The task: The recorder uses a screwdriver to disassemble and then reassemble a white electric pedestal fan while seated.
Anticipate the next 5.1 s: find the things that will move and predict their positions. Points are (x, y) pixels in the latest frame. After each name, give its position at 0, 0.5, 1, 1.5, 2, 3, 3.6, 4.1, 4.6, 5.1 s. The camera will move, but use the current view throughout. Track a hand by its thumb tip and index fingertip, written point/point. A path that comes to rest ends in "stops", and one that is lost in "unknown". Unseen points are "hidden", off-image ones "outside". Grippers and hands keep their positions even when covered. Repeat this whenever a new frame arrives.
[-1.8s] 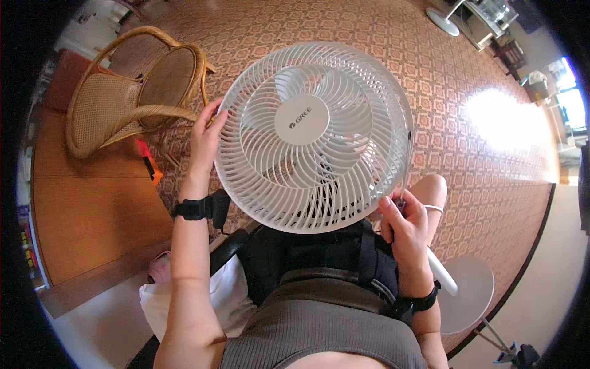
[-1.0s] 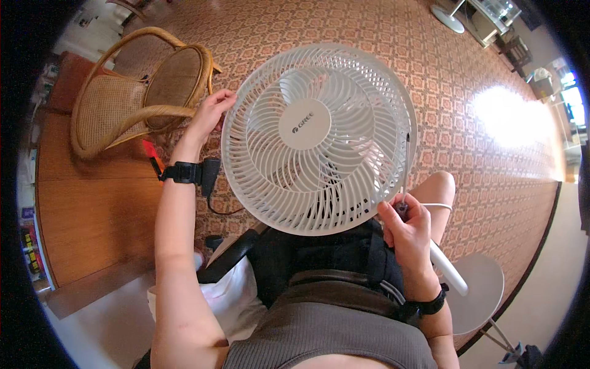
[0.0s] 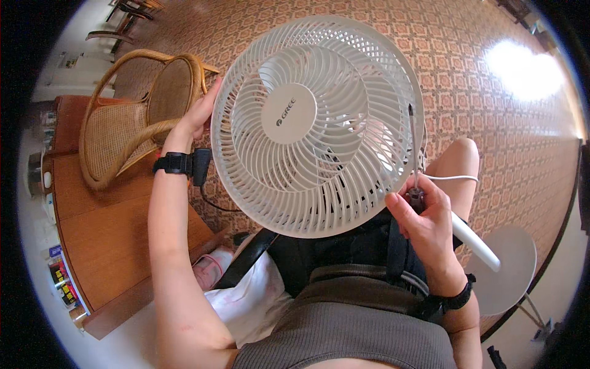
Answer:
white pedestal fan body: (315, 138) (326, 140) (333, 144) (341, 154) (339, 158) (332, 149) (323, 133) (312, 127) (305, 121) (313, 109)
dark-handled screwdriver: (416, 173) (423, 179) (435, 185) (435, 196) (427, 198) (425, 192) (430, 197) (408, 200) (386, 203) (412, 176)
left hand: (220, 81)/(235, 89) (222, 71)/(245, 73) (215, 70)/(239, 72) (186, 65)/(189, 56) (204, 69)/(222, 65) (196, 113)/(213, 99) (206, 103)/(213, 89) (211, 106)/(225, 96) (208, 88)/(223, 83) (223, 59)/(235, 60)
right hand: (387, 195)/(400, 199) (393, 200)/(402, 206) (396, 213)/(406, 212) (387, 224)/(392, 219) (379, 222)/(386, 217) (380, 219)/(389, 211) (393, 222)/(398, 211) (379, 220)/(389, 207) (369, 220)/(371, 196) (390, 198)/(390, 192)

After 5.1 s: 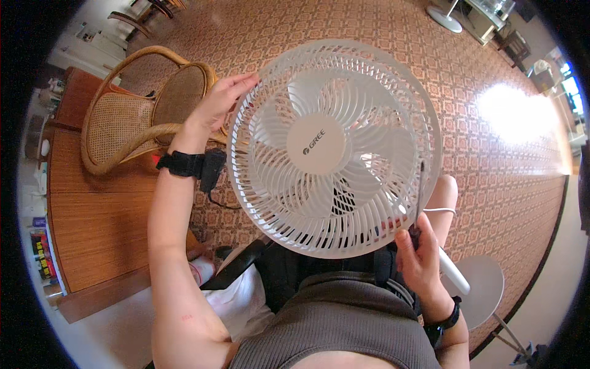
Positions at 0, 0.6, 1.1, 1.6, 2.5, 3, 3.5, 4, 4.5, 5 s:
white pedestal fan body: (332, 143) (326, 149) (337, 162) (345, 188) (348, 198) (348, 193) (358, 189) (334, 172) (368, 173) (459, 172)
white round GREE front fan grille: (316, 144) (315, 150) (335, 161) (367, 187) (380, 182) (383, 184) (391, 178) (339, 152) (350, 152) (509, 156)
dark-handled screwdriver: (418, 214) (408, 221) (440, 220) (471, 221) (477, 222) (477, 227) (495, 215) (466, 174) (468, 185) (523, 193)
left hand: (255, 79)/(264, 82) (255, 79)/(262, 80) (281, 84)/(289, 96) (276, 89)/(302, 95) (303, 72)/(322, 80) (312, 88)/(333, 93) (292, 92)/(311, 94) (231, 109)/(249, 106) (238, 107)/(256, 104) (468, 21)/(476, 28)
right hand: (398, 232)/(397, 226) (387, 237)/(386, 236) (420, 235)/(414, 234) (460, 228)/(451, 224) (474, 225)/(465, 224) (469, 231)/(460, 226) (485, 220)/(475, 213) (458, 172)/(441, 179) (462, 180)/(448, 181) (519, 199)/(510, 184)

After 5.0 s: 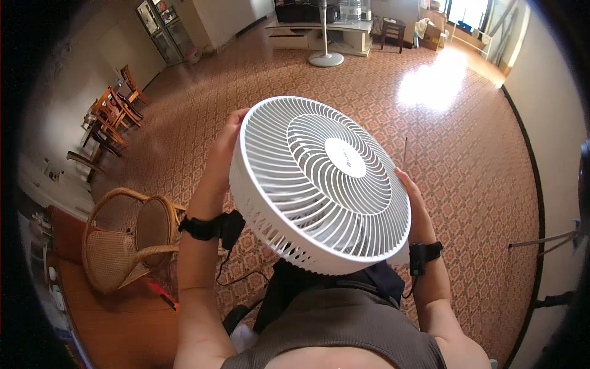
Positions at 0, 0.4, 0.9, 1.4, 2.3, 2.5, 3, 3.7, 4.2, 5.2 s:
white pedestal fan body: (309, 198) (351, 168) (396, 153) (443, 145) (398, 115) (398, 114) (398, 113) (416, 138) (397, 129) (378, 147)
white round GREE front fan grille: (345, 158) (393, 134) (429, 131) (478, 137) (423, 114) (429, 118) (417, 119) (431, 145) (402, 153) (401, 166)
dark-handled screwdriver: (404, 164) (430, 153) (464, 159) hidden hidden (418, 176) (414, 177) (402, 181) (393, 185) (390, 219)
left hand: (241, 120)/(260, 110) (302, 79)/(313, 80) (372, 53)/(375, 62) (476, 123)/(431, 72) (425, 62)/(414, 45) (426, 60)/(425, 48) (430, 64)/(425, 52) (470, 97)/(465, 82) (462, 99)/(464, 92) (421, 102)/(419, 77)
right hand: (403, 171)/(388, 168) (428, 166)/(416, 161) (461, 172)/(452, 163) (486, 185)/(479, 174) (420, 155)/(411, 146) (426, 160)/(418, 150) (422, 154)/(411, 148) (413, 154)/(401, 151) (403, 171)/(392, 167) (402, 199)/(389, 200)

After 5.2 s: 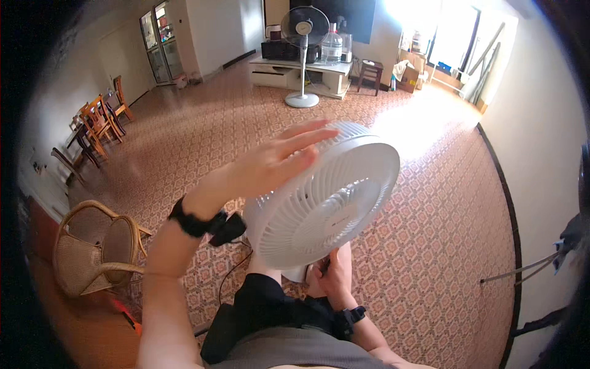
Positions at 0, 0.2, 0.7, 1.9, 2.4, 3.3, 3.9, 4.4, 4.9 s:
white pedestal fan body: (300, 196) (310, 213) (313, 222) (308, 215) (313, 193) (310, 199) (307, 202) (311, 200) (315, 202)
white round GREE front fan grille: (338, 212) (350, 216) (352, 220) (351, 235) (347, 228) (351, 225) (368, 227) (373, 235) (356, 233)
dark-handled screwdriver: (325, 264) (335, 258) (334, 255) (336, 268) (333, 260) (336, 261) (358, 270) (365, 281) (333, 271)
left hand: (314, 153)/(326, 125) (339, 168)/(360, 152) (338, 180)/(361, 158) (317, 193)/(334, 169) (296, 260)/(299, 222) (285, 292)/(283, 277) (278, 278)/(271, 256) (288, 263)/(263, 222) (289, 265)/(264, 226)
right hand: (338, 245)/(325, 245) (347, 239)/(335, 239) (343, 235)/(333, 235) (347, 256)/(336, 253) (344, 247)/(334, 248) (347, 247)/(336, 246) (368, 255)/(358, 251) (376, 266)/(365, 262) (345, 256)/(335, 255)

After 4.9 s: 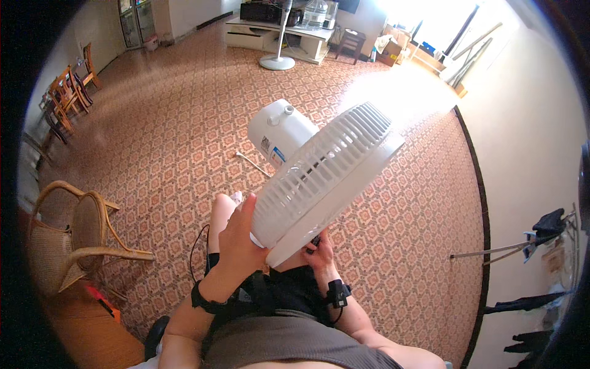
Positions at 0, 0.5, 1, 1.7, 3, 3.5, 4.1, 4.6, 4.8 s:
white pedestal fan body: (309, 166) (311, 162) (311, 213) (329, 200) (328, 171) (311, 143) (248, 121) (184, 169) (172, 179)
white round GREE front fan grille: (339, 201) (357, 192) (355, 202) (388, 261) (340, 195) (389, 190) (311, 157) (202, 182) (190, 192)
dark-handled screwdriver: (315, 241) hidden hidden hidden (327, 245) (351, 250) (340, 226) (288, 201) (273, 208)
left hand: (277, 238)/(250, 194) (285, 262)/(269, 193) (374, 170)/(381, 140) (365, 178)/(381, 147) (260, 140)/(279, 95) (270, 71)/(285, 48) (183, 77)/(192, 50) (101, 205)/(101, 174) (95, 230)/(91, 201)
right hand: (327, 225)/(317, 224) (340, 209)/(329, 206) (330, 198)/(321, 195) (375, 260)/(367, 255) (339, 230)/(330, 227) (367, 234)/(361, 230) (348, 211)/(341, 215) (280, 199)/(275, 202) (267, 204)/(263, 209)

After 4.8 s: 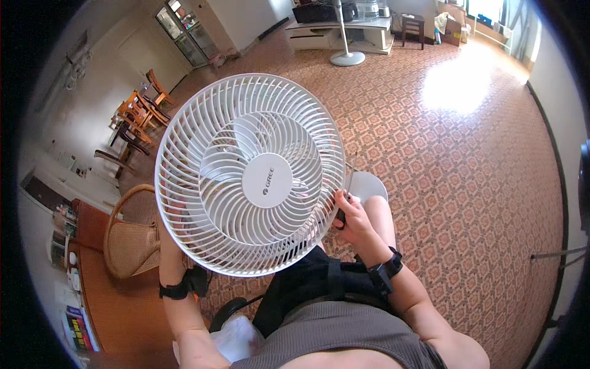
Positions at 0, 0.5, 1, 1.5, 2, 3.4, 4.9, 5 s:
white pedestal fan body: (251, 171) (253, 177) (254, 179) (258, 185) (251, 193) (260, 186) (258, 191) (257, 194)
white round GREE front fan grille: (267, 181) (274, 188) (273, 193) (265, 208) (251, 225) (270, 223) (260, 220) (260, 224)
dark-handled screwdriver: (347, 194) (351, 197) (355, 199) (350, 209) (348, 220) (360, 214) (349, 220) (352, 224)
left hand: (177, 213)/(176, 191) (174, 211)/(170, 187) (172, 207)/(168, 186) (156, 224)/(168, 214) (164, 234)/(167, 221) (168, 240)/(166, 230) (163, 241)/(163, 225) (164, 244)/(163, 228)
right hand: (340, 190)/(337, 196) (342, 195)/(340, 198) (347, 200)/(342, 203) (341, 212)/(334, 212) (332, 226)/(329, 225) (348, 216)/(341, 213) (340, 219)/(335, 221) (341, 223)/(337, 224)

